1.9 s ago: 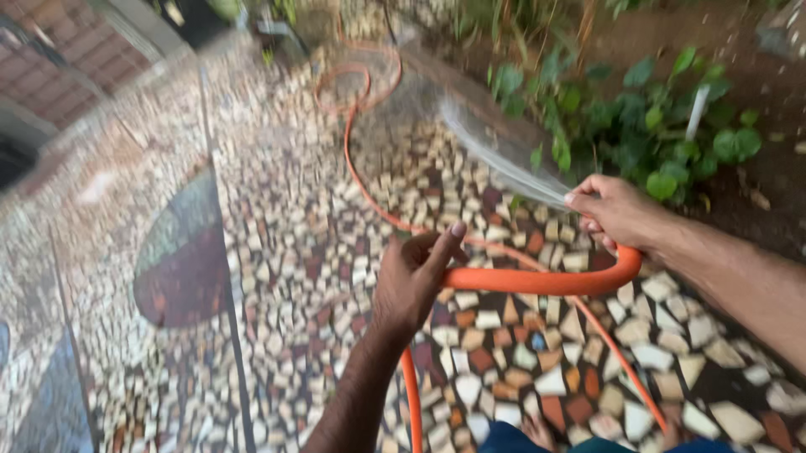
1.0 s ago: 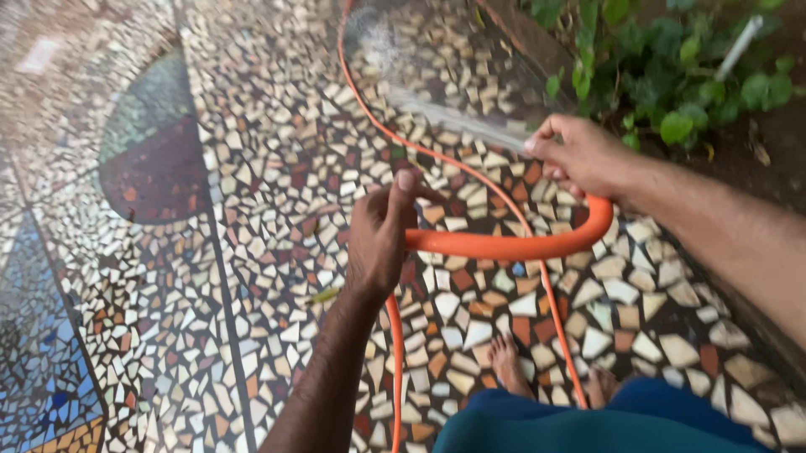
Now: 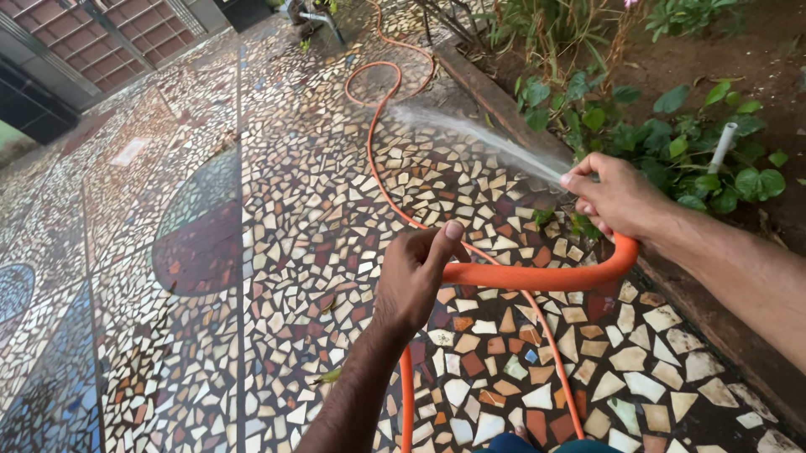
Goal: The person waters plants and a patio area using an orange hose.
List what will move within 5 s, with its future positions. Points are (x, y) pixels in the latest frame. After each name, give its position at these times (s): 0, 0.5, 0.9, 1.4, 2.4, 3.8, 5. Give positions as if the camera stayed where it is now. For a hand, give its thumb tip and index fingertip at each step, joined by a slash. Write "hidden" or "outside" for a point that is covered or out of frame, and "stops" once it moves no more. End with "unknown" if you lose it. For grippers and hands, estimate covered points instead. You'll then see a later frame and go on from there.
orange garden hose: (535, 278) (547, 279) (558, 275) (561, 267) (558, 262) (535, 253) outside
left hand: (451, 225)/(455, 267) (488, 231)/(475, 258) (504, 230)/(485, 251) (501, 225)/(486, 253) (498, 223)/(482, 252) (453, 203)/(461, 210) (532, 391)/(518, 417)
right hand: (565, 181)/(568, 188) (573, 185)/(576, 191) (597, 179)/(602, 185) (593, 162)/(597, 167) (591, 143)/(596, 148) (568, 141)/(576, 147) (652, 374)/(660, 382)

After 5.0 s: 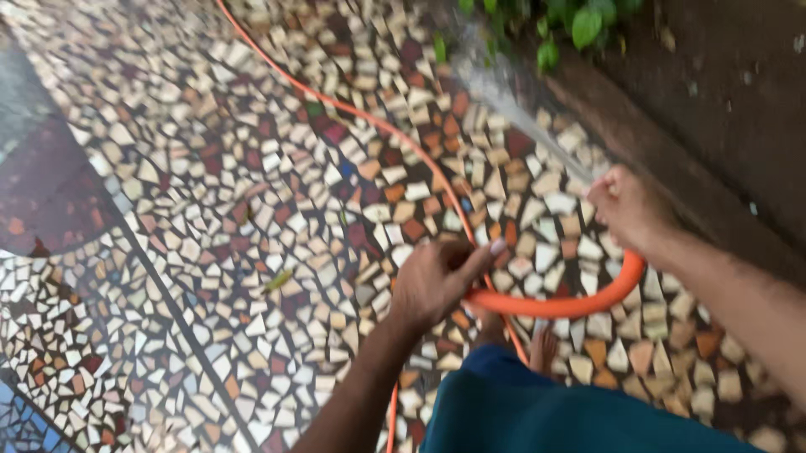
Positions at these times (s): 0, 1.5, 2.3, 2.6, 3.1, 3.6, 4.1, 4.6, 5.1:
orange garden hose: (554, 307) (694, 307) (545, 385) (490, 436) (503, 349) (474, 251) (339, 258) (342, 213) (429, 163)
left hand: (499, 245)/(482, 270) (661, 264)/(605, 281) (469, 409)/(451, 384) outside/(391, 419) (381, 372)/(386, 324) (354, 247)/(359, 262) (181, 228)/(223, 261) (178, 186)/(230, 226) (304, 125)/(333, 157)
right hand: (588, 190)/(594, 195) (678, 132)/(678, 130) (564, 224)/(570, 214) (511, 260)/(523, 255) (518, 153)/(531, 141) (508, 98)/(519, 94) (368, 121)/(384, 120) (365, 72)/(379, 73) (450, 17)/(463, 17)

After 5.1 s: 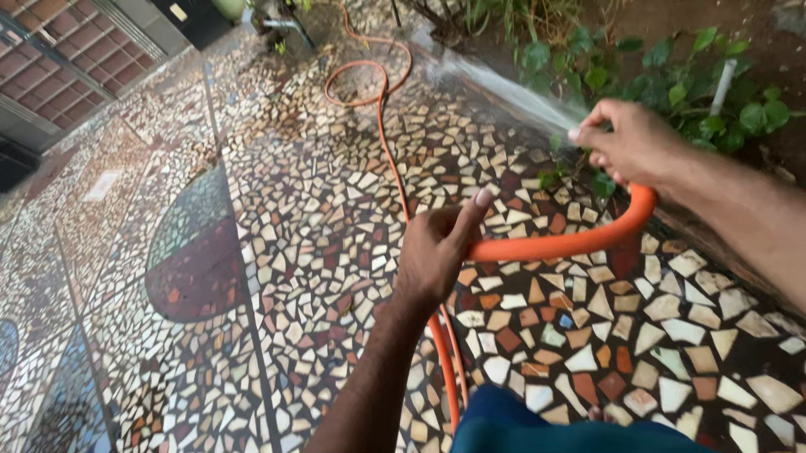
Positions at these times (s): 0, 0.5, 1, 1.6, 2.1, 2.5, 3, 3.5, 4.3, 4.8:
orange garden hose: (560, 245) (589, 233) (556, 236) (489, 279) (493, 447) outside (524, 427) (553, 416) outside outside
left hand: (481, 197)/(482, 232) (520, 174)/(505, 231) (480, 183)/(463, 242) (398, 234)/(401, 282) (379, 387)/(390, 406) (359, 439)/outside (405, 412)/(418, 431) (440, 412)/(454, 443) outside outside
right hand: (576, 143)/(584, 143) (602, 129)/(606, 132) (566, 117)/(572, 119) (507, 159)/(518, 160) (496, 350)/(511, 361) (476, 362)/(491, 369) (479, 355)/(486, 358) (489, 303)/(491, 312) (433, 377)/(446, 379) (421, 348)/(427, 344)

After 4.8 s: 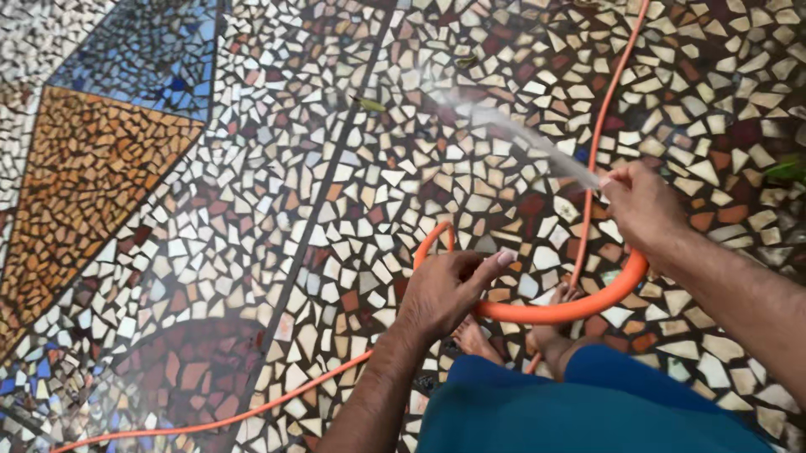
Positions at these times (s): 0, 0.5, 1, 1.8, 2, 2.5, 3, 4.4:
orange garden hose: (564, 312) (656, 283) (789, 212) (748, 44) (788, 8) outside outside outside
left hand: (505, 252)/(491, 267) (576, 295)/(548, 250) (705, 202)/(674, 196) (663, 15)/(659, 11) outside outside outside outside
right hand: (605, 181)/(606, 184) (701, 189)/(699, 193) outside outside outside outside outside outside

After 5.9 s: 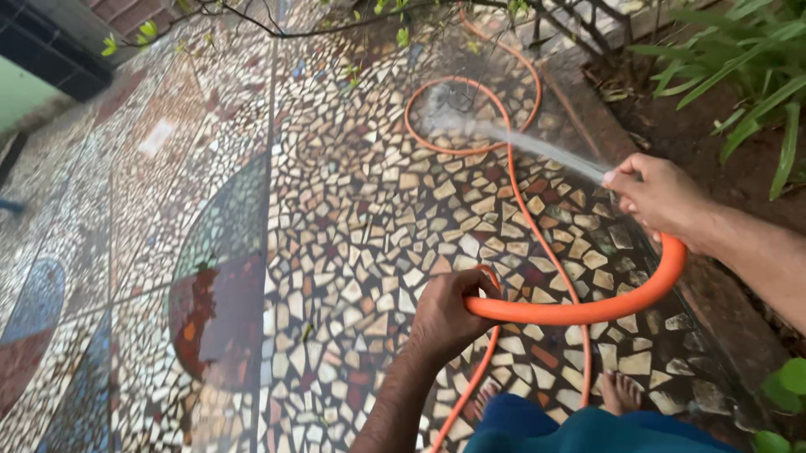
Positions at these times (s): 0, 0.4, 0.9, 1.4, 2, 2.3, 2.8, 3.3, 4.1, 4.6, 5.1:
orange garden hose: (579, 313) (504, 310) (474, 305) (496, 292) (547, 273) (536, 273) (517, 280) (534, 292) (518, 290) (511, 291) (489, 258)
left hand: (504, 310)/(492, 303) (422, 306)/(421, 294) (395, 297)/(388, 290) (425, 284)/(420, 274) (473, 261)/(466, 243) (467, 263)/(464, 248) (455, 268)/(451, 251) (468, 270)/(471, 254) (447, 270)/(446, 253) (443, 270)/(442, 251) (423, 233)/(425, 216)
right hand: (607, 180)/(613, 189) (533, 182)/(541, 188) (512, 190)/(520, 195) (525, 173)/(534, 183) (596, 154)/(604, 165) (578, 143)/(584, 154) (552, 147)/(559, 159) (579, 152)/(586, 165) (585, 165)/(592, 175) (566, 163)/(575, 174) (535, 133)/(545, 144)

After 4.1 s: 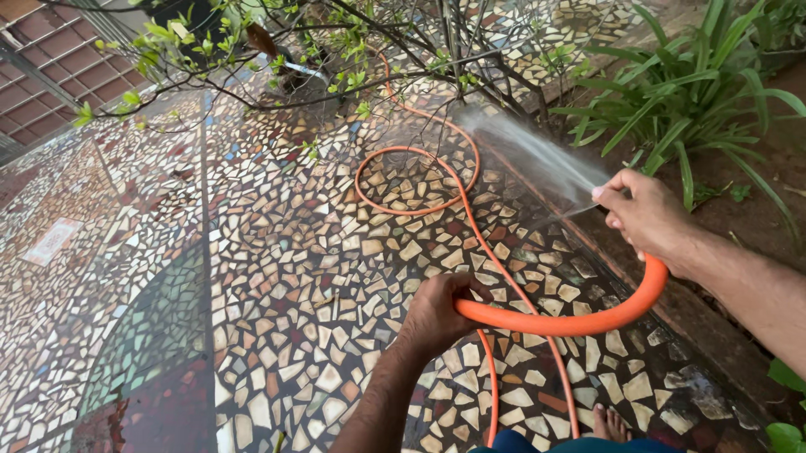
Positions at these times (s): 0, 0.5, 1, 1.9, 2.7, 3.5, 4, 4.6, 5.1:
orange garden hose: (569, 326) (564, 328) (531, 298) (652, 418) outside (795, 393) (750, 353) (776, 368) outside
left hand: (491, 319)/(485, 301) (486, 320)/(479, 301) (453, 285)/(452, 267) (546, 364)/(548, 337) outside/(691, 415) (672, 349)/(660, 346) (632, 309)/(629, 298) (651, 314)/(648, 304) (703, 312)/(688, 299)
right hand: (597, 195)/(603, 204) (583, 195)/(590, 204) (549, 172)/(557, 181) (689, 232)/(690, 235) outside outside outside outside outside

